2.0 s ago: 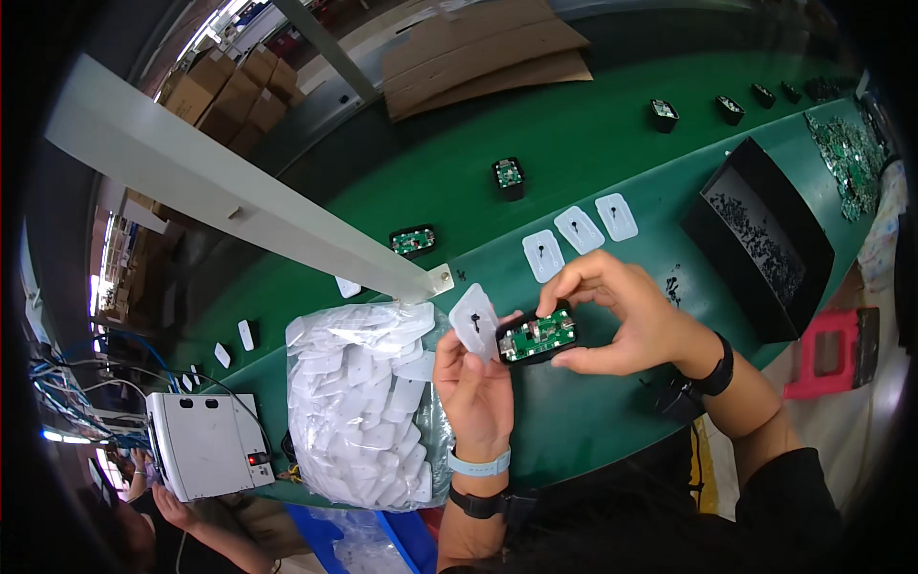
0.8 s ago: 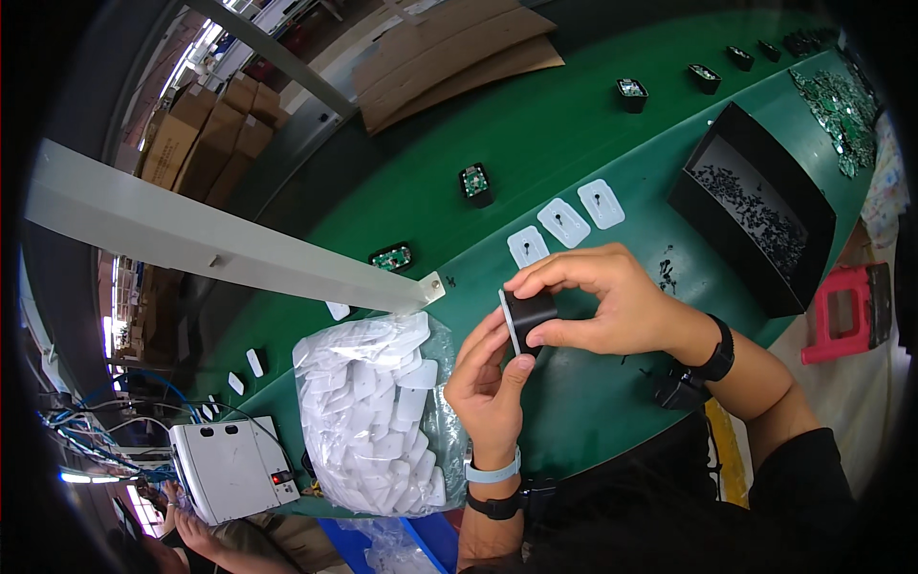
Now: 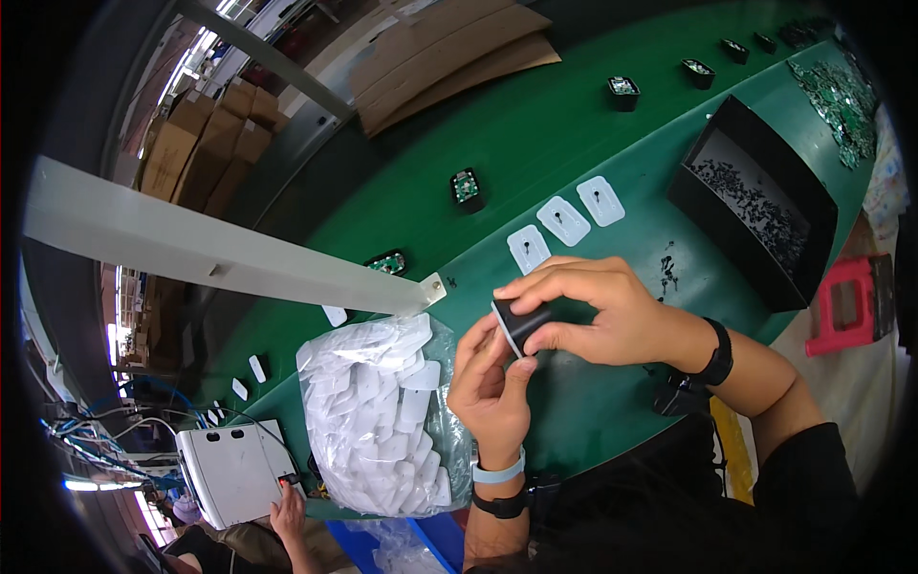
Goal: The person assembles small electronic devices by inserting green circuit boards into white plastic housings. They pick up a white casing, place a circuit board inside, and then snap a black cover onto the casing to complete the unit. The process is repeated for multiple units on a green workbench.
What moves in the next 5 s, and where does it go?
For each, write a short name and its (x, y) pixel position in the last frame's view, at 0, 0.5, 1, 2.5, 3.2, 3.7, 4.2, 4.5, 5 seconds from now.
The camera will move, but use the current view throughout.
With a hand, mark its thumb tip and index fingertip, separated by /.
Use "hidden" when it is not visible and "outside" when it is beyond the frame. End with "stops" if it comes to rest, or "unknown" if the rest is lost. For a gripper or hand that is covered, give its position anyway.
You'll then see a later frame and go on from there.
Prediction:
black housing with green circuit board: (526, 323) (501, 309) (490, 344) (477, 217) stops
white plastic cover: (506, 329) (508, 332) (496, 368) (473, 207) stops
white plastic cover: hidden hidden hidden (427, 347) (504, 338) (519, 335) (535, 331) (537, 339) (534, 329)
small black plastic pin: hidden hidden hidden hidden hidden hidden (564, 324) (548, 338) (535, 328)
left hand: (533, 355)/(504, 325) (526, 341)/(488, 309) (518, 345)/(494, 328) (443, 359)/(432, 338) (475, 327)/(478, 308) (498, 327)/(506, 305) (537, 341)/(514, 296) (534, 336)/(514, 314) (546, 339)/(524, 308)
right hand: (534, 342)/(521, 307) (537, 330)/(538, 291) (537, 351)/(535, 314) (621, 322)/(617, 318) (615, 314)/(619, 307) (629, 304)/(622, 303) (582, 325)/(588, 318) (565, 335)/(570, 323) (555, 326)/(562, 316)

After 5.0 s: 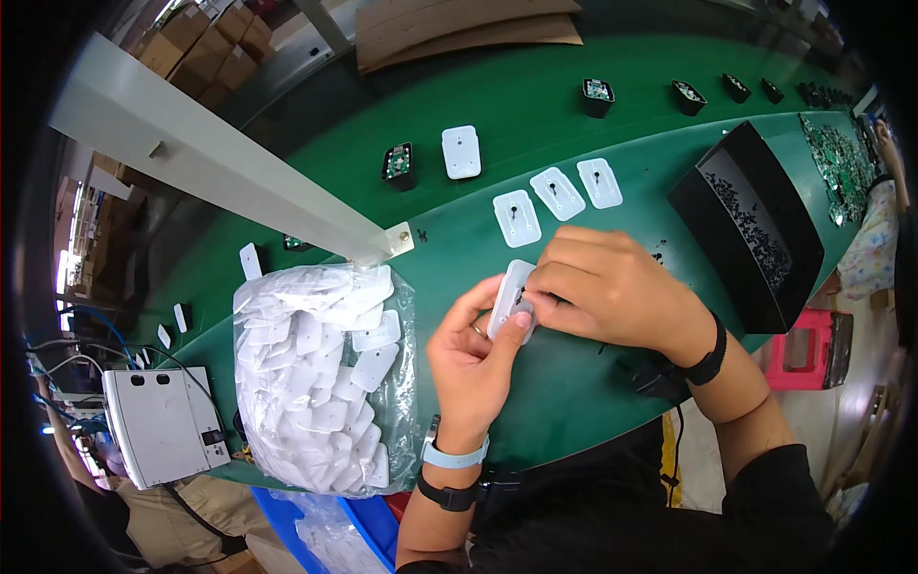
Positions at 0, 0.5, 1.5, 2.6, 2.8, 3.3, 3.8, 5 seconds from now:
black housing with green circuit board: (296, 243) (296, 243) (297, 234) (542, 242) (534, 248) (515, 274) stops
white plastic cover: (512, 301) (511, 300) hidden (454, 281) (456, 278) (476, 290) (481, 287) (447, 290)
small black plastic pin: (519, 298) (521, 296) hidden (451, 274) (453, 273) hidden hidden (444, 285)
left hand: (525, 314)/(505, 276) (522, 314)/(507, 276) (476, 275)/(483, 262) (423, 291)/(446, 258) (435, 294)/(442, 251) (478, 308)/(468, 262) (495, 320)/(470, 269) (442, 318)/(433, 264)
right hand: (541, 299)/(552, 290) (543, 300)/(552, 285) (315, 242)/(289, 220) (560, 214)/(514, 195) (552, 228)/(515, 204) (519, 289)/(514, 250) (520, 295)/(514, 251) (543, 304)/(533, 256)

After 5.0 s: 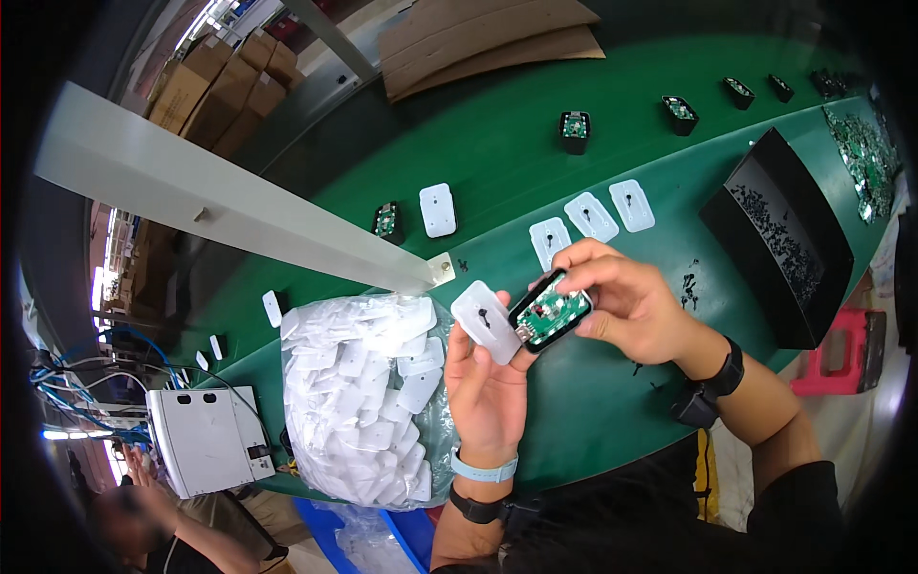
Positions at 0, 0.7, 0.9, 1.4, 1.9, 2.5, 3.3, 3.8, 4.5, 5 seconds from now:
black housing with green circuit board: (551, 310) (559, 317) (565, 317) (574, 316) (573, 313) (561, 318) (571, 319) (563, 312) (561, 308) (502, 260)
white plastic cover: (486, 321) (493, 332) (494, 331) (493, 330) (496, 328) (488, 329) (517, 322) (541, 317) (538, 318) (494, 262)
small black plastic pin: (483, 317) (491, 330) (493, 329) (492, 327) (493, 324) (486, 327) (515, 320) hidden hidden hidden
left hand: (481, 349)/(472, 297) (490, 366)/(472, 309) (493, 364)/(476, 307) (489, 359)/(476, 303) (491, 355)/(477, 301) (484, 359)/(471, 303) (512, 349)/(504, 303) (545, 355)/(524, 312) (552, 349)/(531, 313) (533, 336)/(474, 317)
right hand: (576, 334)/(565, 290) (589, 317)/(564, 315) (577, 326)/(564, 317) (560, 344)/(564, 313) (558, 342)/(573, 306) (559, 357)/(571, 285) (567, 329)/(551, 284) (563, 338)/(554, 290) (562, 333)/(552, 287) (506, 252)/(498, 220)

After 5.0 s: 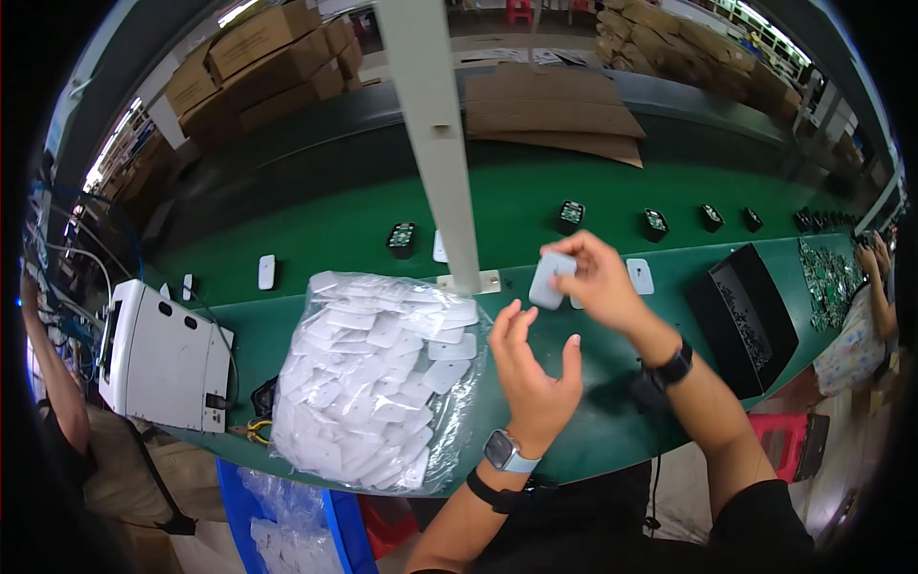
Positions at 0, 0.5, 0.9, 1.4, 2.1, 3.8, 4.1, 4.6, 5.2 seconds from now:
black housing with green circuit board: (442, 251) (442, 251) (454, 248) (454, 229) (568, 347) (531, 329) (519, 329) (526, 336) (532, 342)
white plastic cover: (440, 247) (440, 247) (451, 244) (452, 225) (565, 343) (558, 320) (571, 320) (580, 322) (589, 315)
black housing with green circuit board: (558, 280) (505, 236) stops
white plastic cover: (551, 280) (505, 231) stops
left hand: (567, 340)/(537, 310) (485, 505)/(460, 512) (428, 482)/(409, 474) (418, 472)/(401, 456) (553, 328)/(551, 298) (524, 328)/(501, 294) (516, 324)/(512, 291) (537, 333)/(523, 295) (549, 343)/(526, 297)
right hand: (551, 280)/(552, 256) (508, 224)/(509, 202) (450, 249)/(452, 214) (453, 236)/(447, 211) (584, 347)/(583, 302) (577, 344)/(566, 285) (588, 335)/(567, 285) (598, 339)/(578, 284) (607, 331)/(585, 275)

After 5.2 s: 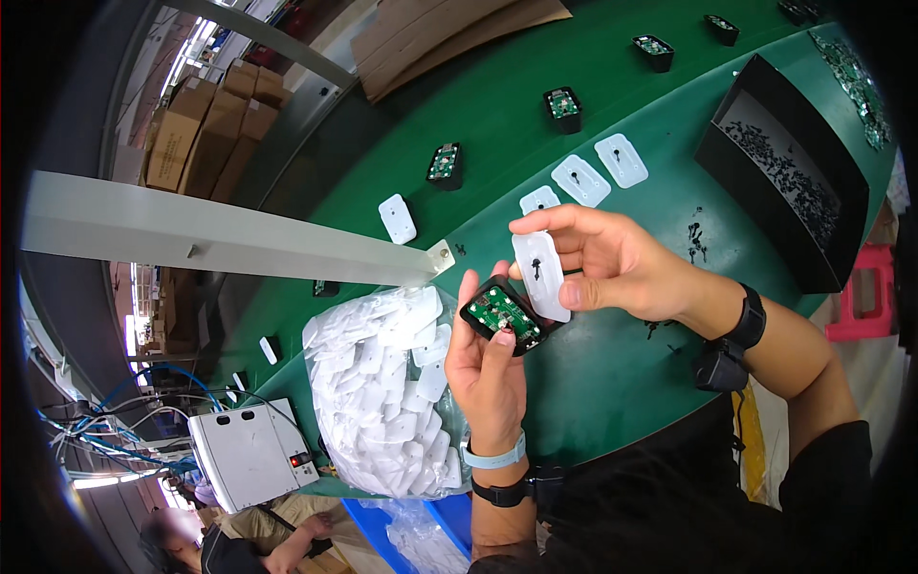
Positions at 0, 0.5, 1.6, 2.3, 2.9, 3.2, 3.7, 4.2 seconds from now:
black housing with green circuit board: (502, 317) (499, 312) (502, 305) (507, 311) (513, 314) (511, 314) (513, 310) (521, 299)
white plastic cover: (541, 274) (558, 263) (529, 289) (531, 300) (536, 303) (534, 301) (538, 297) (527, 310)
left hand: (506, 327)/(468, 272) (503, 319)/(476, 275) (498, 323)/(464, 285) (513, 329)/(478, 289) (515, 338)/(476, 292) (516, 338)/(474, 293) (522, 334)/(477, 290) (505, 316)/(489, 278)
right hand: (558, 302)/(509, 224) (597, 269)/(521, 209) (551, 326)/(512, 258) (548, 343)/(509, 276) (553, 344)/(513, 282) (554, 343)/(514, 281) (555, 340)/(519, 281) (546, 329)/(520, 280)

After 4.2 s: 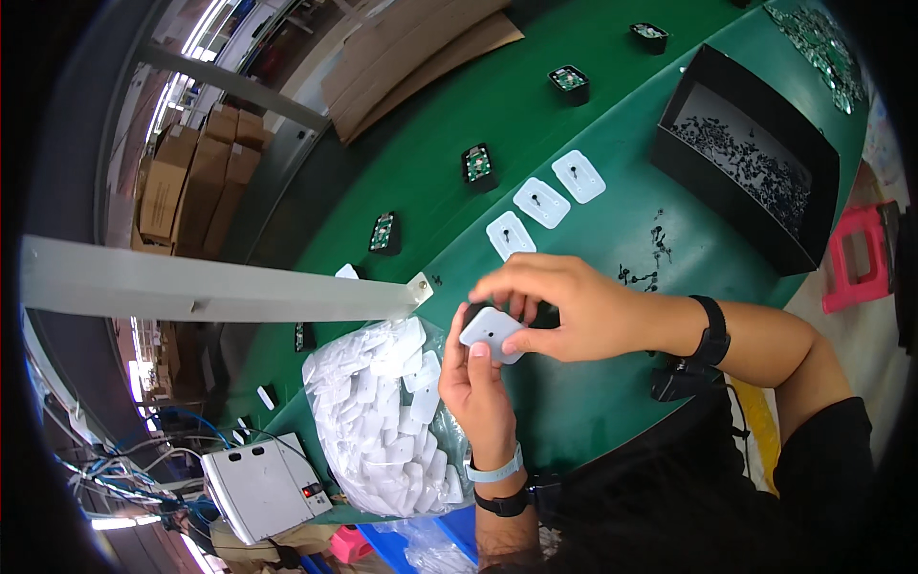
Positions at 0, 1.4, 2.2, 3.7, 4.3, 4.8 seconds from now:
black housing with green circuit board: (486, 324) (392, 263) stops
white plastic cover: (492, 334) (387, 257) stops
white plastic cover: hidden hidden (459, 379) (534, 324) (521, 321) (505, 323)
small black plastic pin: hidden hidden hidden (533, 321) (529, 325) (505, 318)
left hand: (476, 341)/(461, 306) (462, 367)/(443, 360) (437, 394)/(441, 383) (524, 327)/(525, 304) (518, 327)/(528, 309) (506, 342)/(517, 306)
right hand: (512, 349)/(481, 308) (517, 221)/(520, 220) (621, 296)/(620, 294) (555, 315)/(562, 309) (538, 329)/(531, 314) (526, 353)/(467, 286)

